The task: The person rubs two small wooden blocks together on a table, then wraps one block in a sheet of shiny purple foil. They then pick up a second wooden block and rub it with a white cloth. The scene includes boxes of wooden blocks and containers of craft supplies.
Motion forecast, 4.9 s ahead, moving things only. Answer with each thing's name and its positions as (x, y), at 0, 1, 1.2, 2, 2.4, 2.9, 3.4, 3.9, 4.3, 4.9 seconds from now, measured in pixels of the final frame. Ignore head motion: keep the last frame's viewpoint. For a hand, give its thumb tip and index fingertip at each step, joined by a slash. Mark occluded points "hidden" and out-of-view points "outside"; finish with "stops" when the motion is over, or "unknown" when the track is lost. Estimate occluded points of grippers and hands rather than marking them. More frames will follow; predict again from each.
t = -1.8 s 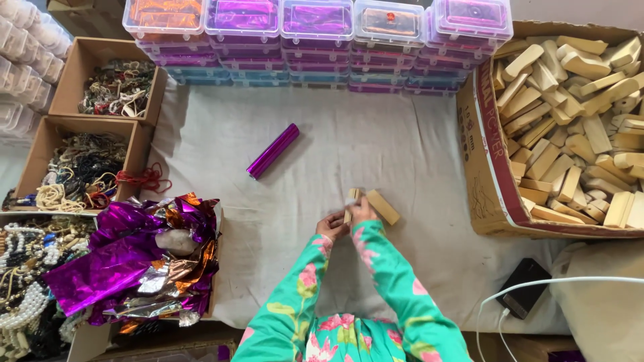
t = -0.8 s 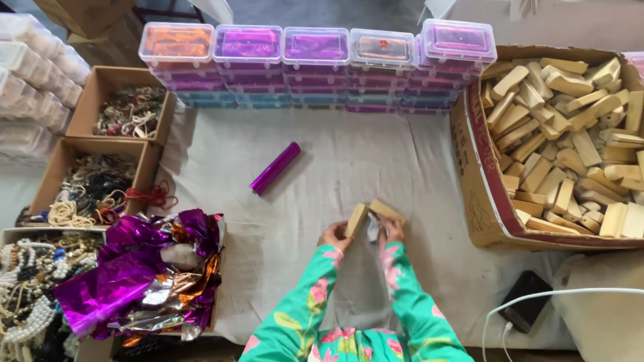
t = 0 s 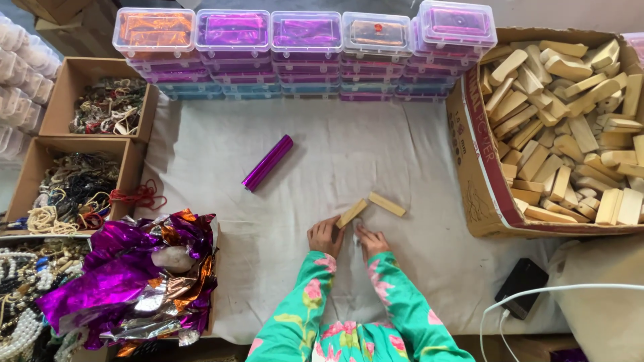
small white cloth: (357, 230) (360, 212) (370, 219) (363, 211) (346, 226) (394, 205) (352, 221) (357, 218) (358, 217) (349, 225)
right hand: (364, 240)/(358, 226) (367, 224)/(353, 215) (374, 221)/(369, 207) (367, 218)/(358, 211) (349, 237)/(344, 225) (392, 209)/(397, 194) (350, 232)/(365, 205) (339, 254)/(349, 218) (338, 254)/(350, 215) (334, 263)/(339, 225)

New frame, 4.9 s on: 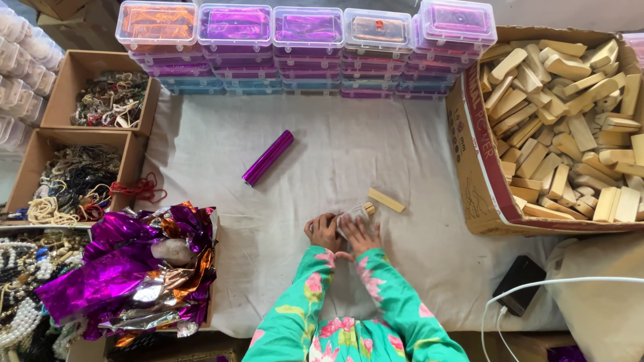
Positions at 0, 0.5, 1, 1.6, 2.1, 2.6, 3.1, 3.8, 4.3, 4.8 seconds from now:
small white cloth: (352, 220) (364, 214) (372, 211) (359, 213) (369, 208) (362, 207) (352, 220) (369, 209) (366, 207) (365, 202)
right hand: (337, 258)/(342, 221) (347, 248)/(355, 214) (356, 229)/(369, 200) (339, 241)/(353, 210) (350, 231)/(356, 208) (368, 222)/(360, 205) (356, 235)/(346, 224) (372, 227)/(359, 211) (371, 225)/(357, 204) (370, 224)/(356, 202)

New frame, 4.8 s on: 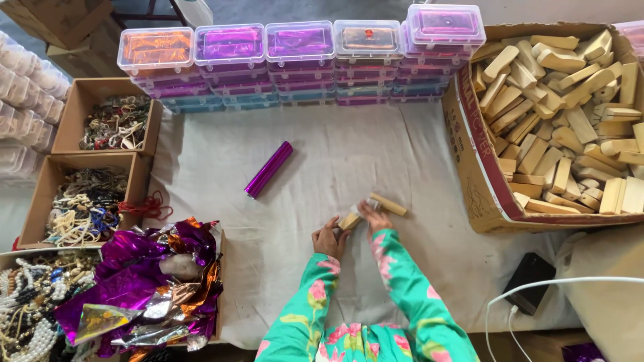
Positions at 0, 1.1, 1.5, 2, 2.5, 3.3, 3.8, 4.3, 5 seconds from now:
small white cloth: (364, 207) (365, 207) (364, 211) (363, 213) (365, 210) (352, 224) (355, 230) (387, 237) (381, 237)
left hand: (349, 232)/(337, 217) (349, 230)/(338, 217) (349, 230)/(338, 217) (348, 231)/(338, 217) (348, 231)/(340, 218) (343, 234)/(341, 219) (348, 239)/(339, 215) (358, 236)/(352, 223) (348, 232)/(348, 224)
right hand: (371, 228)/(356, 207) (369, 229)/(358, 207) (372, 223)/(359, 205) (373, 225)/(358, 212) (373, 223)/(360, 209) (358, 239)/(342, 224) (362, 245)/(349, 230) (381, 246)/(380, 237) (382, 243)/(378, 239)

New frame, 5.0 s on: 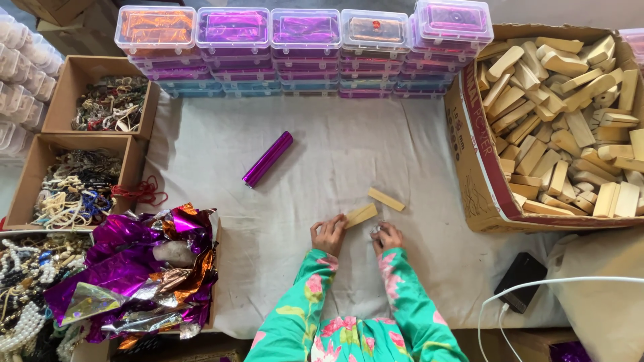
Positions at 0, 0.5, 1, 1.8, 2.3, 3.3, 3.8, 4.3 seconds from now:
small white cloth: (376, 232) (357, 218) (357, 219) (349, 218) (349, 218) (348, 219) (351, 219) (362, 213)
left hand: (344, 226)/(344, 219) (349, 228)/(342, 213) (348, 229)/(341, 215) (346, 229)/(341, 213) (345, 229)/(339, 213) (348, 234)/(336, 208) (347, 233)/(343, 209) (349, 231)/(343, 209)
right hand: (377, 239)/(373, 234) (361, 230)/(352, 222) (365, 231)/(353, 220) (360, 231)/(348, 221) (362, 235)/(348, 223) (363, 228)/(350, 217) (366, 231)/(352, 222) (371, 227)/(356, 216)

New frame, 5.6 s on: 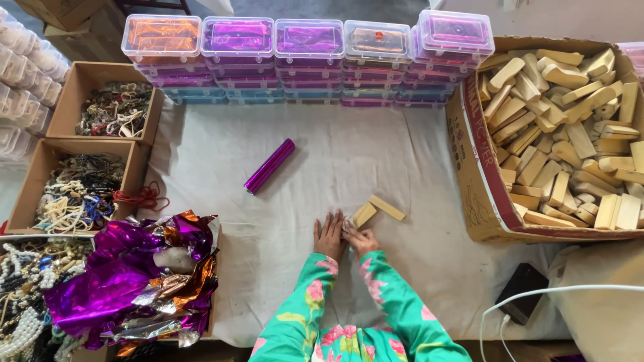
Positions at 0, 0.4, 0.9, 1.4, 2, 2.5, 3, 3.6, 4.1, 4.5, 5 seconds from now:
small white cloth: (348, 226) (357, 216) (361, 215) (352, 218) (384, 215) (364, 212) (365, 210) (368, 208) (357, 226) (361, 234) (349, 231)
left hand: (349, 235)/(342, 215) (349, 236)/(344, 216) (353, 238)/(343, 216) (351, 236)/(342, 216) (344, 234)/(345, 224) (345, 233)/(343, 224) (343, 233)/(342, 222) (360, 245)/(353, 229) (351, 238)/(346, 226) (347, 233)/(342, 223) (343, 237)/(341, 224)
right hand: (355, 242)/(344, 232) (364, 230)/(350, 219) (366, 230)/(354, 217) (359, 229)/(347, 219) (389, 227)/(383, 209) (370, 224)/(358, 211) (369, 224)/(357, 209) (372, 218)/(362, 206) (366, 237)/(353, 228) (368, 249)/(355, 235) (360, 244)/(346, 229)

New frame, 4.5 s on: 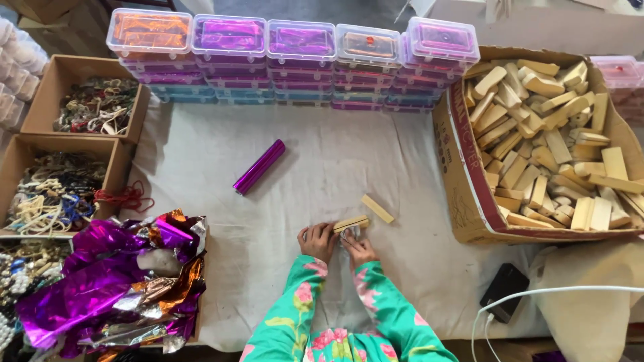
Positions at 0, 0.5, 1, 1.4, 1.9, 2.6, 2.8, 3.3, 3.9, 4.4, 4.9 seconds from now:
small grooved wooden block: (350, 224) (350, 221) (350, 220) (349, 222) (350, 221) (342, 216) (340, 215) (326, 197) stops
small grooved wooden block: (377, 208) (377, 208) (377, 208) (377, 208) (377, 208) (377, 208) (377, 208) (377, 208) (377, 200) (374, 200) (357, 209)
small white cloth: (350, 234) (338, 231) (346, 228) (338, 230) (338, 230) (380, 245) (381, 243) (388, 244) (385, 247) stops
left hand: (336, 233)/(332, 223) (333, 237)/(330, 224) (335, 237)/(331, 225) (332, 234)/(329, 225) (332, 232)/(330, 225) (335, 229)/(327, 219) (335, 228)/(326, 220) (317, 208)/(312, 203) (370, 207)/(376, 191) (362, 209)/(368, 193) (350, 219)/(345, 210)
right hand: (356, 249)/(344, 235) (348, 244)/(335, 229) (357, 240)/(343, 225) (346, 248)/(333, 232) (344, 250)/(329, 231) (387, 256)/(376, 246) (387, 256)/(377, 245) (394, 255)/(385, 244) (382, 261)/(380, 241) (384, 259)/(377, 242) (384, 260)/(377, 247)

